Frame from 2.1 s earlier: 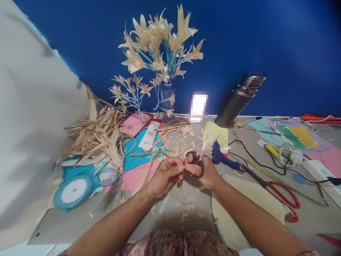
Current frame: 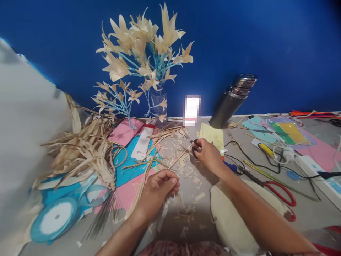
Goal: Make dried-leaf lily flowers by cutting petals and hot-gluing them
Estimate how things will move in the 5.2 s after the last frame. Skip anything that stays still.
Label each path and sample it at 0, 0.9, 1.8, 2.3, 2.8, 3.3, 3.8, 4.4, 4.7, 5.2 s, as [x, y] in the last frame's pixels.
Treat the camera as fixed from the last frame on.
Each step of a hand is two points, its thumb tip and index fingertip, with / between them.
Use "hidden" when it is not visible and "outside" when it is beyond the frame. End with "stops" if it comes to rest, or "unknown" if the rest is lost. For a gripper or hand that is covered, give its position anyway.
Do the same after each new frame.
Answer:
small black-handled scissors: [193, 143] [192, 158] [175, 165] [180, 161] [179, 162] [165, 181] [166, 180] [184, 163] [183, 166] [177, 165]
small dried-leaf petal: hidden [179, 170] [166, 180] [170, 173] [166, 173] [152, 163] [151, 163] [167, 171] [168, 180] [159, 165]
left hand: [179, 178]/[176, 182] [178, 174]/[177, 171] [166, 178]/[162, 178] [168, 172]/[164, 176] [164, 168]/[160, 171] [150, 159]/[146, 162] [151, 160]/[146, 163] [165, 169]/[161, 173] [166, 175]/[165, 179] [162, 169]/[159, 173]
right hand: [194, 149]/[195, 146] [180, 173]/[185, 164] [169, 187]/[172, 175] [175, 177]/[175, 169] [173, 174]/[174, 171] [165, 197]/[166, 198] [162, 195]/[172, 199] [171, 174]/[175, 166] [170, 181]/[173, 174] [175, 169]/[170, 179]

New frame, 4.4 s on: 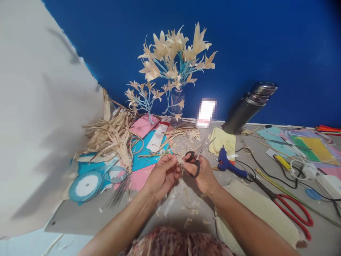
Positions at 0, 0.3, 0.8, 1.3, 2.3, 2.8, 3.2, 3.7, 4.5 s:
small black-handled scissors: [196, 157] [194, 160] [190, 158] [180, 166] [182, 162] [178, 165] [182, 163] [180, 165] [179, 166]
small dried-leaf petal: [180, 161] [180, 169] [174, 155] [174, 151] [176, 153] [174, 154] [171, 151] [172, 153] [172, 154]
right hand: [183, 164]/[187, 159] [182, 170]/[184, 166] [187, 160]/[182, 169] [179, 172]/[179, 186] [178, 170]/[178, 180] [180, 172]/[172, 177] [185, 171]/[180, 178] [183, 174]/[181, 183] [181, 173]/[181, 184]

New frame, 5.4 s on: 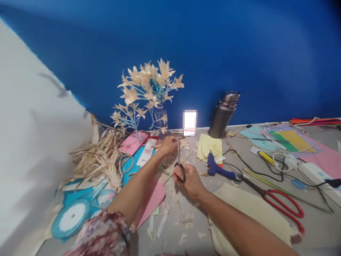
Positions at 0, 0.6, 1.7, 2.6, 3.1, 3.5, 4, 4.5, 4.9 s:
small black-handled scissors: [179, 163] [153, 193] [135, 194] [155, 201] [164, 200] [163, 200] [164, 196] stops
left hand: [180, 141]/[177, 143] [151, 182]/[156, 191] [138, 194]/[138, 199] [156, 204]/[155, 210] [165, 199]/[165, 207] [163, 199]/[163, 198] [181, 205]/[180, 212] [179, 203]/[177, 207] [175, 199]/[173, 204]
right hand: [174, 167]/[175, 179] [160, 200]/[159, 196] [186, 174]/[190, 175] [206, 200]/[206, 200] [184, 208]/[183, 201] [178, 198]/[181, 199] [181, 199]/[180, 196] [176, 201]/[181, 202] [181, 190]/[185, 193]

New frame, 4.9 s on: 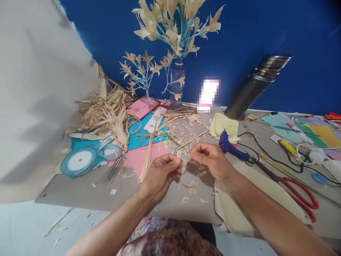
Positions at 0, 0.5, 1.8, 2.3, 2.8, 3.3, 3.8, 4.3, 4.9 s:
small black-handled scissors: [175, 152] [175, 152] [175, 152] [169, 160] [165, 165] [190, 151] [195, 144] [185, 152] [185, 153]
pale dried-leaf strip: [183, 161] [184, 161] [188, 171] [178, 165] [168, 161] [188, 145] [177, 137] stops
left hand: [183, 162]/[179, 166] [184, 166]/[180, 168] [186, 173]/[181, 178] [163, 171]/[167, 178] [168, 162]/[163, 167] [191, 149]/[185, 154] [179, 142]/[176, 148] stops
right hand: [191, 153]/[194, 159] [187, 157]/[188, 162] [193, 161]/[195, 157] [186, 158]/[191, 159] [183, 163]/[187, 164] [184, 176]/[182, 167] [200, 161]/[186, 161] [185, 167]/[187, 171] [185, 167]/[187, 173]

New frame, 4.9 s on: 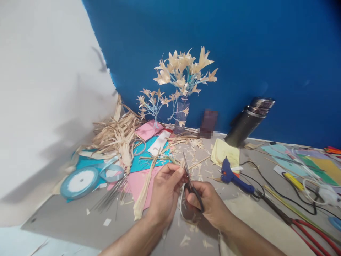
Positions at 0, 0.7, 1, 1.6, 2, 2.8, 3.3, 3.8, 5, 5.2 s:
small black-handled scissors: [189, 181] [194, 184] [193, 195] [188, 199] [186, 200] [185, 202] [185, 201] [185, 201] [210, 178] [211, 179]
pale dried-leaf strip: [182, 164] [179, 171] [173, 179] [169, 181] [168, 182] [166, 183] [167, 183] [167, 183] [186, 185] [193, 187]
left hand: [185, 168]/[180, 173] [179, 174]/[175, 177] [175, 180]/[167, 180] [169, 181]/[162, 181] [167, 182]/[161, 181] [165, 183]/[158, 181] [166, 182]/[161, 181] [167, 185]/[160, 182] [185, 185]/[178, 188] [193, 188]/[186, 193]
right hand: [189, 197]/[190, 204] [202, 197]/[190, 208] [203, 210]/[194, 222] [194, 225]/[197, 230] [195, 231]/[197, 232] [191, 228]/[201, 233] [193, 231]/[198, 234] [191, 231]/[198, 234] [194, 191]/[194, 181] [194, 191]/[196, 183]

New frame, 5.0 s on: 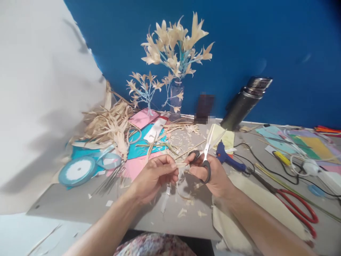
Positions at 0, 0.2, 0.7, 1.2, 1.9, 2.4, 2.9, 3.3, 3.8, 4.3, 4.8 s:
small black-handled scissors: [204, 159] [204, 159] [210, 150] [201, 159] [195, 162] [197, 161] [182, 172] [181, 175] [181, 176] [201, 161] [201, 158]
pale dried-leaf strip: [181, 166] [187, 168] [182, 166] [186, 170] [181, 167] [182, 166] [168, 155] [167, 156] [168, 155] [183, 166] [187, 175]
left hand: [180, 165]/[173, 170] [187, 168]/[181, 173] [183, 167]/[178, 171] [189, 173]/[184, 174] [184, 169]/[179, 171] [185, 169]/[180, 172] [170, 155]/[166, 160] [170, 155]/[166, 160] [170, 155]/[165, 160] [182, 166]/[178, 168] [186, 174]/[181, 178]
right hand: [188, 170]/[188, 163] [188, 171]/[191, 164] [194, 162]/[195, 159] [186, 171]/[190, 166] [183, 177]/[187, 170] [183, 173]/[187, 168] [179, 187]/[182, 188] [177, 191]/[185, 194] [178, 191]/[186, 197] [185, 170]/[189, 167] [188, 170]/[190, 169]

